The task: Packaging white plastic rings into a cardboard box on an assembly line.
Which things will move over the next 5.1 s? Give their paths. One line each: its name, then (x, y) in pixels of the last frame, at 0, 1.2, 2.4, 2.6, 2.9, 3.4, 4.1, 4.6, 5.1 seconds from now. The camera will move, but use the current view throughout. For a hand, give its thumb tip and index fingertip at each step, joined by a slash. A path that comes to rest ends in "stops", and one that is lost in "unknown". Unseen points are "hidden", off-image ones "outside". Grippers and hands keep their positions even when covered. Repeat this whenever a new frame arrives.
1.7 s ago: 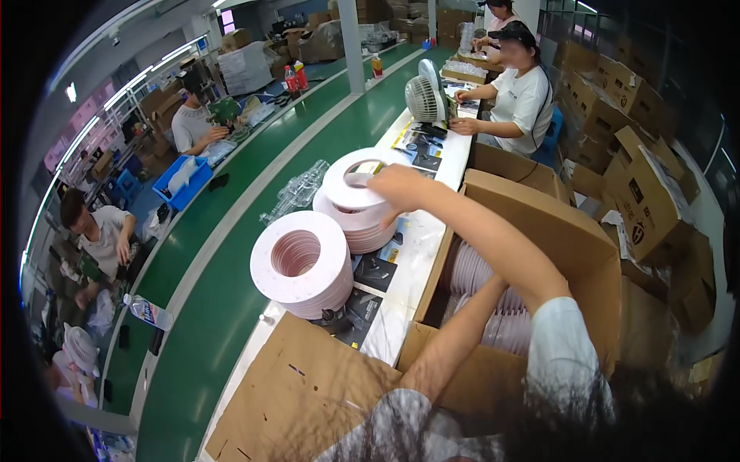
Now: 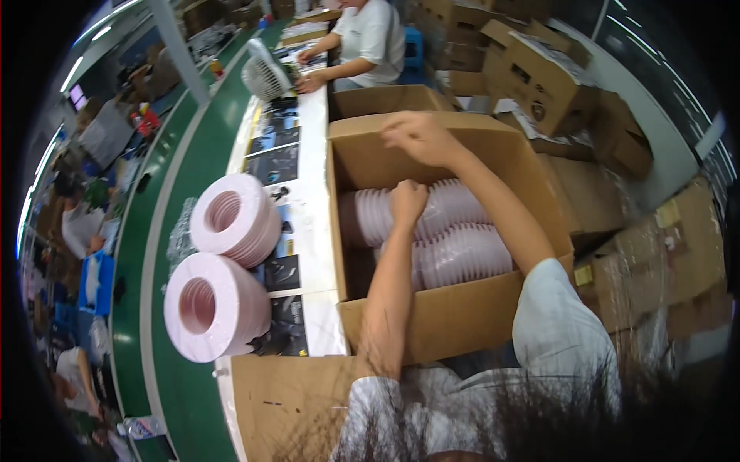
white plastic ring: hidden (489, 175) (472, 155) (458, 170) (492, 141) (446, 186) (455, 195) (463, 197) (452, 171)
white plastic ring: hidden (482, 177) (423, 187) (427, 193) (418, 187) (412, 190) (419, 159) (430, 173) (384, 161)
left hand: (423, 184)/(420, 191) (461, 205)/(452, 193) (427, 193)/(415, 195) (431, 198)/(416, 199) (427, 196)/(413, 197) (424, 203)/(410, 202) (425, 191)/(414, 186) (435, 193)/(421, 192) (370, 161)/(381, 163)
right hand: (390, 140)/(386, 142) (488, 163)/(482, 167) (474, 177)/(477, 175) (473, 176)/(476, 172) (483, 168)/(485, 164) (463, 195)/(466, 191) (458, 207)/(461, 205) (454, 203)/(457, 204) (467, 171)/(457, 174)

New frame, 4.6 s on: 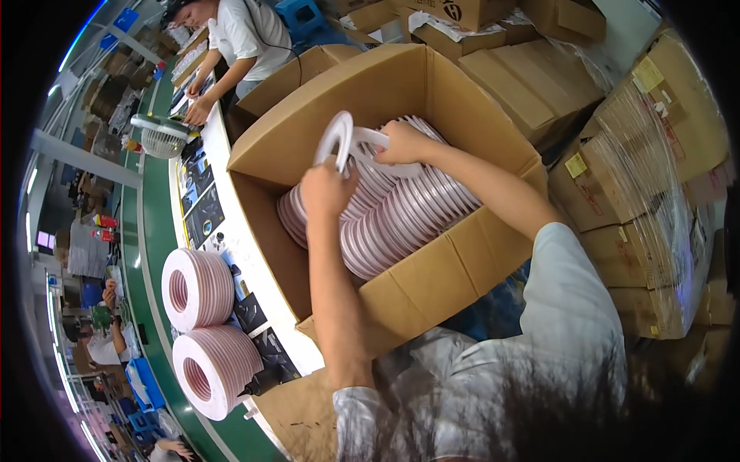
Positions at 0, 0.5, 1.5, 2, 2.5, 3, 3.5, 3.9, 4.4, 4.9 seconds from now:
white plastic ring: (383, 151) (350, 135) (187, 192) (177, 287) stops
white plastic ring: (334, 147) (288, 158) hidden hidden hidden hidden hidden hidden hidden hidden
white plastic ring: hidden hidden hidden hidden hidden hidden (466, 188) (465, 146) (347, 152) (392, 62)
white plastic ring: hidden hidden hidden hidden hidden hidden hidden (462, 149) (338, 169) (320, 158)
left hand: (349, 163)/(335, 170) (272, 168)/(289, 159) (307, 159)/(329, 144) (294, 151)/(300, 146) (344, 166)/(339, 167) (380, 183)/(378, 182) (369, 198)/(356, 196) (379, 185)/(367, 179) (383, 167)/(367, 165) (333, 161)/(339, 165)
right hand: (380, 160)/(385, 158) (369, 124)/(366, 131) (234, 225)/(219, 203) (223, 292)/(193, 280) (222, 248)/(203, 234) (458, 159)/(471, 161) (445, 171)/(449, 179) (439, 129)/(445, 137) (362, 116)/(350, 127) (391, 86)/(397, 77)

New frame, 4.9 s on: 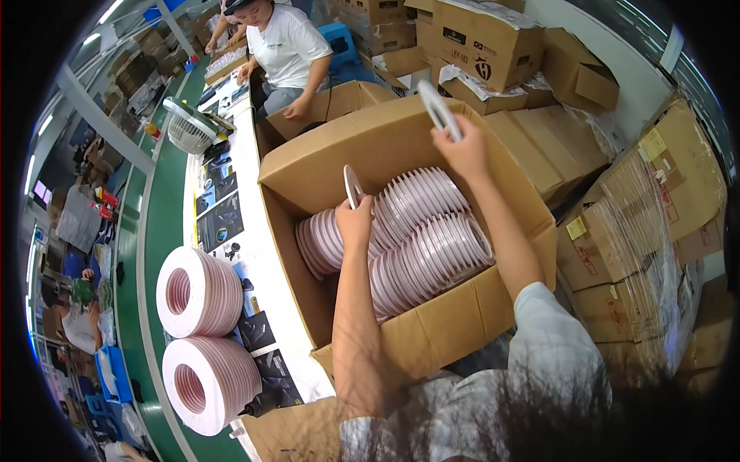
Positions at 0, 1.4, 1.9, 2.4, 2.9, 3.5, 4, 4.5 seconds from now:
white plastic ring: (439, 113) (371, 175) (361, 175) (360, 168) (401, 202) (400, 203) (393, 156) (368, 191)
white plastic ring: (351, 191) (345, 218) (339, 222) (332, 220) (306, 163) (356, 184) (345, 185) (338, 197)
left hand: (364, 196)/(367, 201) (348, 198)/(341, 211) (335, 208)/(330, 224) (334, 208)/(331, 220) (346, 195)/(335, 194) (374, 201)/(358, 200) (357, 200)/(344, 204) (354, 205)/(342, 212)
right hand: (435, 136)/(440, 128) (394, 174)/(391, 169) (387, 180)/(382, 170) (389, 196)/(380, 187) (398, 200)/(399, 196) (395, 200)/(399, 197) (411, 168)/(413, 166) (400, 186)/(400, 182)

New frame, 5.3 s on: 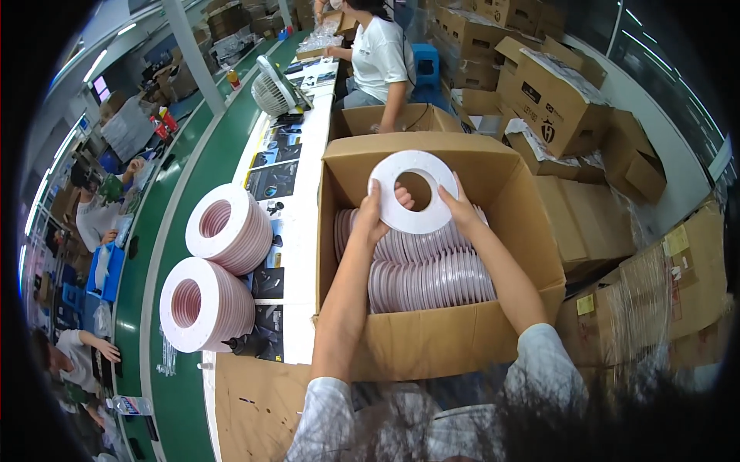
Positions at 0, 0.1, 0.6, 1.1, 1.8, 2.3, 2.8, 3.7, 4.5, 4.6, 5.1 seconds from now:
white plastic ring: (413, 192) (430, 190) (387, 144) (225, 205) (218, 214) (217, 217) (213, 219) (214, 215) stops
left hand: (375, 178)/(401, 183) (385, 176)/(407, 183) (368, 178)/(400, 172) (420, 196)/(410, 172) (381, 179)/(386, 184) (377, 180)/(383, 182) (373, 183)/(381, 182) (367, 183)/(374, 182) (421, 231)/(416, 225) (423, 232)/(414, 224) (416, 244)/(413, 243)
right hand: (443, 186)/(447, 175) (441, 192)/(460, 170) (392, 186)/(382, 172) (265, 233)/(244, 209) (249, 245)/(233, 219) (243, 250)/(228, 226) (238, 243)/(230, 224) (231, 244)/(216, 220) (466, 226)/(471, 224) (458, 228)/(459, 222) (461, 251)/(459, 241)

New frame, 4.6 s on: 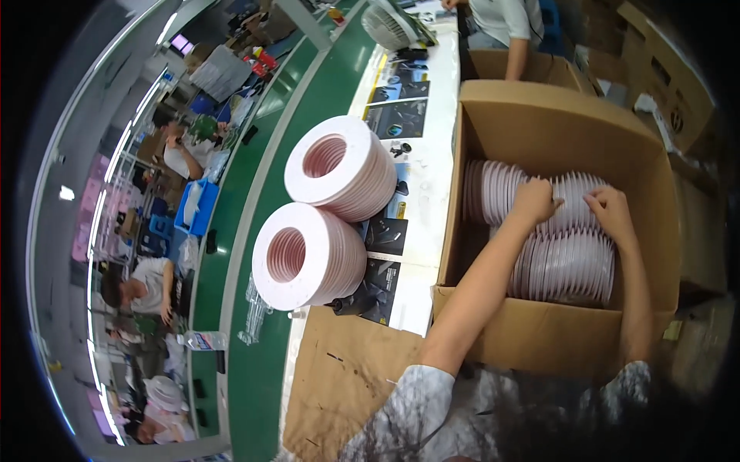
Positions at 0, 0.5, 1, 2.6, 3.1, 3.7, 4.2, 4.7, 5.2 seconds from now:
white plastic ring: hidden hidden hidden (611, 273) (622, 240) (575, 175) (650, 153) (577, 180) (619, 149)
white plastic ring: hidden hidden hidden hidden (619, 240) (566, 177) (550, 176) (547, 190) (539, 182)
left hand: (556, 202)/(548, 191) (547, 215)/(544, 213) (542, 218)/(540, 217) (543, 213)/(533, 209) (562, 223)/(555, 215) (583, 197)/(575, 194) (538, 148)/(539, 169) (547, 158)/(539, 175) (541, 150)/(533, 171)
right hand: (593, 209)/(596, 202) (592, 236)/(592, 224) (592, 239)/(593, 227) (602, 249)/(599, 257) (622, 209)/(622, 220) (598, 162)/(585, 163) (615, 167)/(620, 164) (600, 191)/(602, 188) (616, 191)/(619, 190)

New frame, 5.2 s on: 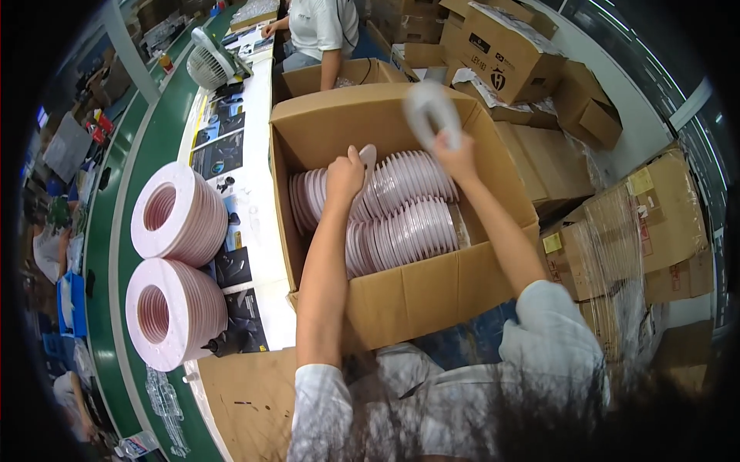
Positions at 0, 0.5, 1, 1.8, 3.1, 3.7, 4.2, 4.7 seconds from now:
white plastic ring: (434, 119) (399, 139) (415, 167) (403, 175) (429, 118) (389, 157) (422, 146) (398, 137)
white plastic ring: (363, 172) (367, 158) (346, 113) (376, 160) (366, 151) (358, 157) (376, 131) hidden
left hand: (357, 143)/(355, 165) (355, 143)/(351, 166) (360, 131)/(349, 141) (373, 170)/(365, 162) (364, 169)/(354, 168) (358, 170)/(347, 168) (394, 156)/(383, 146) (346, 128)/(382, 134)
right hand: (439, 154)/(442, 152) (422, 163)/(426, 160) (416, 169)/(421, 166) (400, 189)/(405, 185) (437, 145)/(440, 142) (412, 164)/(412, 160) (415, 163)/(419, 163) (421, 138)/(417, 129)

